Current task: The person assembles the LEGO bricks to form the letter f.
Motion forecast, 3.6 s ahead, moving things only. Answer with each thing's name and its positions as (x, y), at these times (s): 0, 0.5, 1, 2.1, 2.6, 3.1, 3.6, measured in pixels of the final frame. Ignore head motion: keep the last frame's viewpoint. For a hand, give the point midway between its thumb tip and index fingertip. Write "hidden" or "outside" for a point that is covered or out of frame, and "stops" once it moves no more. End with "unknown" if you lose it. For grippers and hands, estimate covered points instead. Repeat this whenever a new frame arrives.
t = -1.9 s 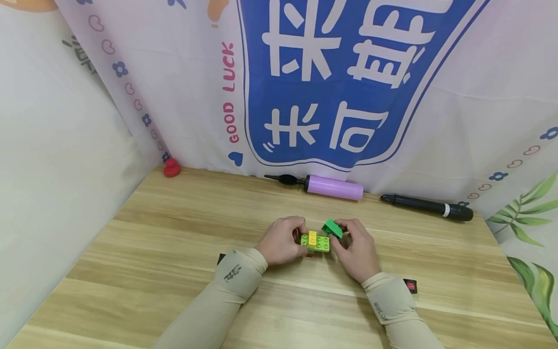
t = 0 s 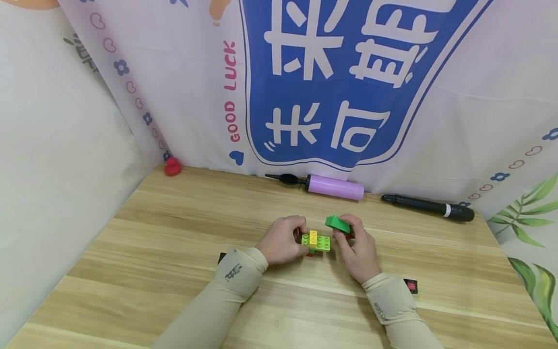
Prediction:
dark green curved LEGO brick: (338, 224) (343, 226) (348, 231) (354, 227) (353, 226) (350, 226) (347, 225)
right hand: (329, 224) (334, 226) (338, 230) (338, 223) (341, 223) (338, 224) (336, 225)

